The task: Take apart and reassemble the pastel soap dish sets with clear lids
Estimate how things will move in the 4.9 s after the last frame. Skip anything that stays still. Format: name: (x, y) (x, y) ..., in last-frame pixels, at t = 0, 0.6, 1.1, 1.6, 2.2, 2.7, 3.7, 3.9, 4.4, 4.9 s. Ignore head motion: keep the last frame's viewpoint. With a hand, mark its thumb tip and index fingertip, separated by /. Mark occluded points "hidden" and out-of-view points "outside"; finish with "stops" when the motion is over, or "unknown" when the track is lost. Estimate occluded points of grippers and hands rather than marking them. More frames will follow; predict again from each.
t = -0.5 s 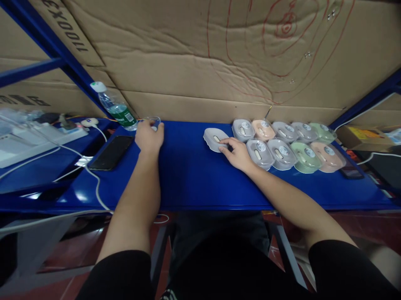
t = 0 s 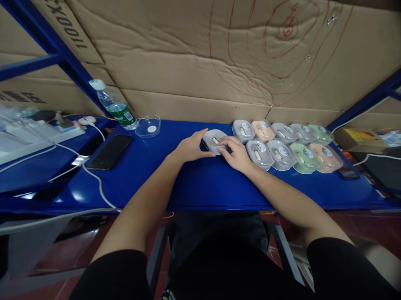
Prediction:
gray slotted soap dish: (215, 141) (213, 142) (206, 139) (209, 137) (196, 128) (193, 129) (175, 129) (173, 128) stops
cream soap dish base: hidden hidden (209, 134) (211, 130) (207, 132) (214, 140) (200, 134) (195, 133) (196, 129) (193, 128)
left hand: (216, 156)/(208, 129) (214, 161)/(206, 127) (214, 153)/(204, 123) (217, 151)/(211, 125) (195, 133)/(188, 127) (198, 138)/(197, 138) (163, 130)/(162, 126) (164, 124)/(161, 122) (199, 141)/(204, 139) (197, 140)/(196, 136)
right hand: (219, 149)/(217, 146) (213, 157)/(223, 127) (217, 157)/(213, 134) (218, 151)/(217, 151) (222, 145)/(223, 146) (220, 153)/(217, 149) (217, 154)/(213, 142) (214, 157)/(210, 142) (218, 154)/(220, 138) (218, 152)/(221, 136)

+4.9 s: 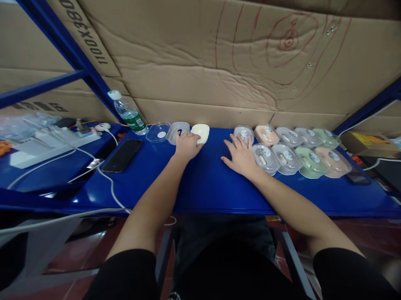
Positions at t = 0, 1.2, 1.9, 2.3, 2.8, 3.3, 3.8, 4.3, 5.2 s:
clear plastic lid: (244, 133) (222, 146) (227, 145) (161, 110) (157, 129) stops
gray slotted soap dish: (244, 136) (221, 149) (224, 154) (223, 152) (222, 151) (222, 151) (221, 149) (223, 146) (226, 140)
left hand: (202, 144)/(201, 140) (210, 150)/(212, 137) (212, 136)/(212, 136) (153, 123)/(155, 123) (144, 129)/(146, 133) (147, 134)/(143, 132) (147, 129)/(143, 128) (223, 158)/(219, 136) (218, 151)/(218, 131)
right hand: (223, 156)/(225, 140) (220, 157)/(219, 145) (244, 139)/(235, 135) (224, 153)/(226, 138) (222, 157)/(222, 147) (218, 167)/(220, 149) (219, 164)/(219, 150) (221, 155)/(222, 146) (226, 147)/(228, 144)

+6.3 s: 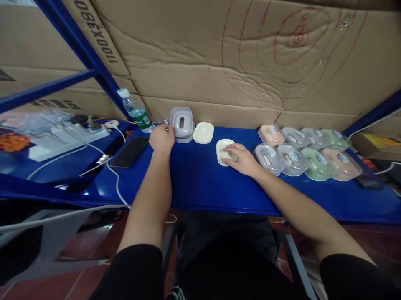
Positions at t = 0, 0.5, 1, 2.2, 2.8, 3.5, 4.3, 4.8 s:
cream soap dish base: (225, 152) (226, 151) (226, 150) (228, 140) (232, 126) (205, 128) stops
clear plastic lid: (269, 157) (269, 157) (269, 157) (269, 157) (269, 157) (269, 157) (268, 160) (239, 151)
gray slotted soap dish: (268, 161) (268, 161) (268, 161) (268, 161) (268, 161) (268, 161) (267, 164) (238, 155)
left hand: (170, 128)/(171, 130) (191, 130)/(177, 126) (187, 135)/(184, 134) (223, 152)/(224, 146) (224, 147)/(225, 147) (197, 139)/(200, 138) (200, 142)/(201, 137) (211, 140)/(211, 133)
right hand: (223, 160)/(221, 152) (221, 167)/(220, 155) (223, 165)/(220, 157) (228, 153)/(226, 151) (229, 148)/(230, 141) (224, 158)/(223, 141) (243, 152)/(249, 137) (236, 158)/(239, 140)

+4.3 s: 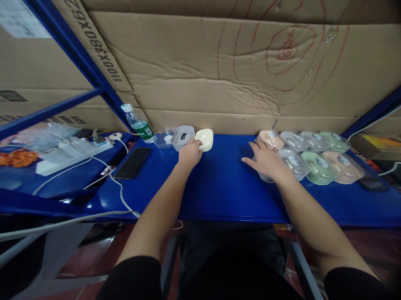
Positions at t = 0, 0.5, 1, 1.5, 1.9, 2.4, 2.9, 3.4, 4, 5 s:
clear plastic lid: (268, 166) (238, 158) (232, 160) (234, 148) (224, 143) (161, 133) (164, 137) stops
gray slotted soap dish: (268, 170) (238, 162) (232, 164) (232, 162) (232, 162) (232, 162) (232, 162) (232, 163) (230, 161) (231, 150)
left hand: (200, 150)/(201, 145) (211, 148)/(211, 141) (231, 176)/(231, 148) (221, 150)/(225, 146) (201, 140)/(205, 132) (148, 137)/(148, 137) (152, 135)/(153, 138) (155, 138)/(154, 139) (207, 140)/(202, 135) (226, 157)/(225, 145)
right hand: (242, 158)/(248, 143) (236, 165)/(238, 146) (238, 174)/(230, 152) (247, 143)/(247, 139) (240, 150)/(242, 141) (238, 152)/(238, 146) (237, 154)/(236, 150) (234, 157)/(235, 149) (233, 174)/(230, 148) (233, 158)/(244, 131)

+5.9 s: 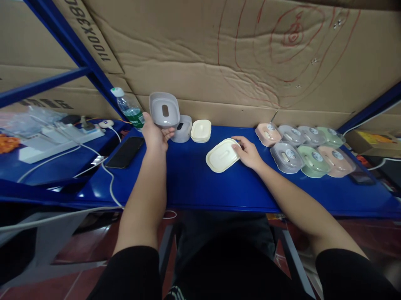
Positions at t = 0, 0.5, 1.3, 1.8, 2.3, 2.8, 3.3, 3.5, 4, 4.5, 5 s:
gray slotted soap dish: (165, 110) (172, 115) (181, 124) stops
cream soap dish base: (223, 155) (221, 159) (220, 159) (216, 158) (215, 158) (212, 157) (221, 149) (227, 139) (205, 123) (201, 129) (201, 127)
clear plastic lid: (269, 133) (269, 133) (269, 133) (269, 133) (269, 133) (269, 133) (269, 133) (269, 133) (269, 133) (266, 131) (240, 140)
pink slotted soap dish: (268, 135) (268, 135) (268, 135) (268, 135) (268, 135) (268, 135) (268, 135) (268, 135) (268, 135) (266, 133) (239, 144)
left hand: (143, 112)/(160, 117) (156, 115)/(161, 120) (181, 122)/(172, 123) (183, 131)/(182, 129) (183, 132)/(183, 127) (185, 132)/(185, 128) (214, 146)/(215, 142) (220, 153)/(223, 149) (203, 136)/(203, 135) (200, 139)/(198, 136) (209, 140)/(208, 136)
right hand: (232, 145)/(231, 140) (230, 148)/(227, 143) (236, 153)/(229, 144) (233, 152)/(229, 154) (233, 155)/(225, 152) (229, 160)/(225, 157) (225, 161)/(225, 160) (227, 153)/(226, 154) (232, 147)/(234, 132) (242, 144)/(252, 131) (234, 153)/(233, 137)

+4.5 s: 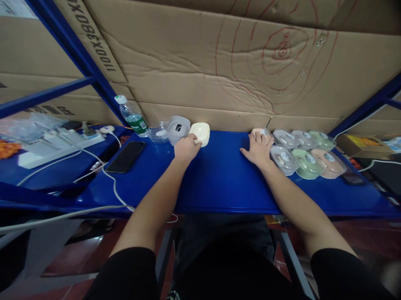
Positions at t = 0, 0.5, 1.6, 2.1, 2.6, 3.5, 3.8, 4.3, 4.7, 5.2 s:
clear plastic lid: (262, 135) (237, 144) (227, 144) (195, 115) (156, 126) (159, 129) stops
pink slotted soap dish: (261, 137) (236, 148) (224, 155) (224, 155) (224, 154) (223, 154) (224, 151) (230, 144) (229, 144) (232, 138)
left hand: (199, 143)/(197, 140) (208, 144)/(207, 140) (217, 146)/(218, 139) (177, 125)/(174, 119) (142, 121)/(145, 132) (145, 129)/(149, 132) (140, 127)/(143, 130) (224, 153)/(221, 140) (217, 144)/(219, 144) (215, 143)/(218, 142)
right hand: (240, 148)/(248, 135) (232, 157)/(231, 141) (234, 152)/(232, 139) (230, 152)/(232, 134) (227, 155)/(225, 147) (222, 165)/(222, 145) (224, 161)/(224, 145) (230, 151)/(233, 136) (235, 142)/(230, 149) (243, 133)/(233, 140)

